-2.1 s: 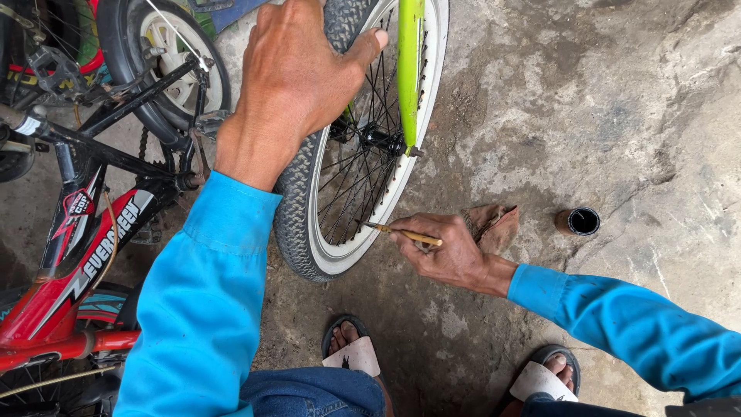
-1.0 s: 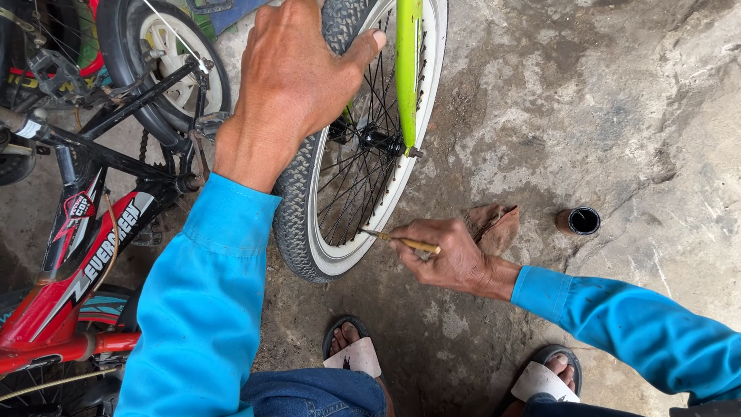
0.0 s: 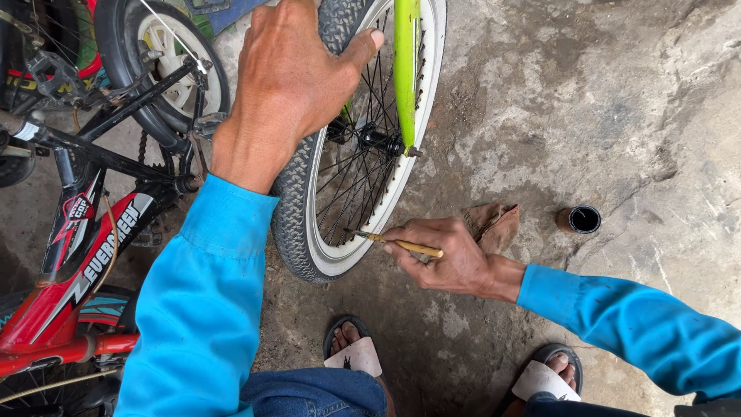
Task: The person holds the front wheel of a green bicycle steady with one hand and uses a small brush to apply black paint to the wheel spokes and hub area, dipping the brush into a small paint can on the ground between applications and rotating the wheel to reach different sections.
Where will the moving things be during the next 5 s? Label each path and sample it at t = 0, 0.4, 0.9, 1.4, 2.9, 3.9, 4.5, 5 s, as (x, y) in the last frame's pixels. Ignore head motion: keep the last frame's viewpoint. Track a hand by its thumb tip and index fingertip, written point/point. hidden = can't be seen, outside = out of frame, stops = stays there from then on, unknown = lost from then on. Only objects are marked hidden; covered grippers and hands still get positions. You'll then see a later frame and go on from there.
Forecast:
small wooden-handled paintbrush: (395, 243) (408, 229) (408, 229) (404, 223) (411, 185) (411, 180) (413, 195) (407, 186)
left hand: (373, 45)/outside (372, 45)/outside (369, 41)/outside (371, 41)/outside (368, 44)/outside stops
right hand: (395, 251)/(385, 241) (406, 234)/(398, 228) (407, 236)/(401, 228) (400, 227)/(393, 222) (404, 189)/(397, 178) (405, 184)/(402, 171) (403, 198)/(398, 187) (408, 189)/(398, 182)

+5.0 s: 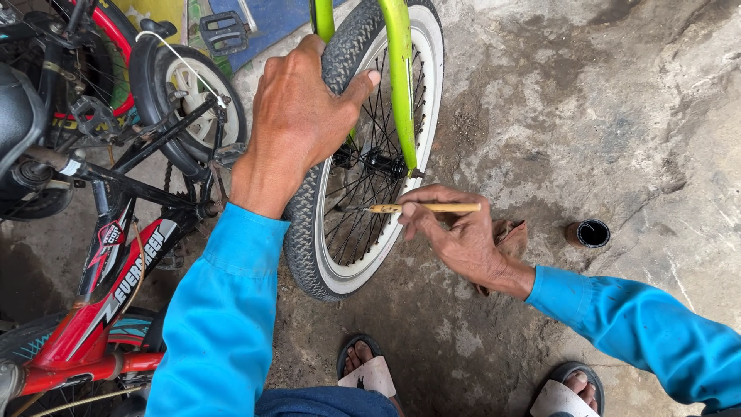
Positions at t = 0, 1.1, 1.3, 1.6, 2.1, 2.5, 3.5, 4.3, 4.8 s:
small wooden-handled paintbrush: (411, 208) (425, 179) (417, 182) (419, 191) (411, 202) (409, 206) (433, 205) (509, 161) (487, 207)
left hand: (366, 83)/(314, 46) (367, 79)/(314, 49) (368, 80)/(316, 50) (368, 80)/(316, 47) (367, 82)/(315, 51) (368, 82)/(315, 50) (367, 81)/(316, 43) (378, 80)/(317, 31) (371, 69)/(317, 49)
right hand: (412, 211)/(402, 205) (423, 178)/(416, 174) (420, 181)/(414, 178) (417, 194)/(411, 189) (416, 205)/(404, 200) (412, 208)/(403, 203) (435, 203)/(426, 203) (518, 152)/(505, 156) (498, 206)/(490, 201)

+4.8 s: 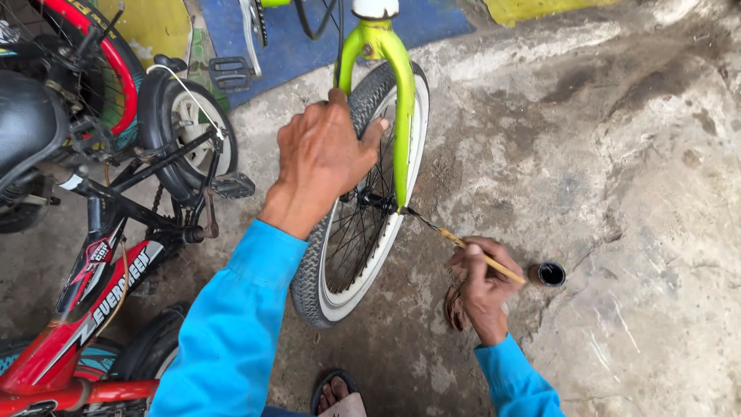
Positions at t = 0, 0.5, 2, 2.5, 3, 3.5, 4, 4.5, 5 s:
small wooden-handled paintbrush: (465, 246) (425, 261) (428, 259) (420, 259) (417, 264) (423, 260) stops
right hand: (475, 245)/(468, 240) (424, 260)/(423, 253) (426, 256)/(422, 253) (419, 257)/(415, 253) (414, 261)/(410, 258) (424, 256)/(418, 253) (424, 254)/(417, 251) (426, 256)/(420, 251) (426, 259)/(420, 257)

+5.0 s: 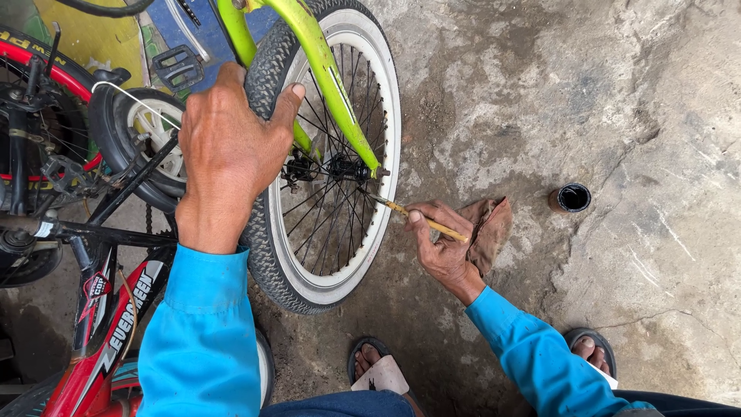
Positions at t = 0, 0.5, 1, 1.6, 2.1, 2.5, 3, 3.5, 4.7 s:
small wooden-handled paintbrush: (413, 215) (414, 213) (412, 218) (415, 215) (407, 218) (413, 216) (406, 220) (405, 230) (461, 184)
left hand: (295, 96)/(242, 77) (295, 94)/(243, 77) (297, 94)/(244, 74) (297, 94)/(242, 76) (297, 94)/(243, 76) (296, 96)/(242, 76) (298, 94)/(243, 73) (296, 95)/(243, 76) (307, 93)/(232, 66)
right hand: (413, 215)/(407, 214) (408, 213)/(403, 205) (409, 212)/(403, 208) (415, 209)/(408, 211) (407, 215)/(400, 217) (412, 212)/(405, 212) (404, 216)/(398, 219) (401, 223)/(397, 226) (445, 184)/(445, 186)

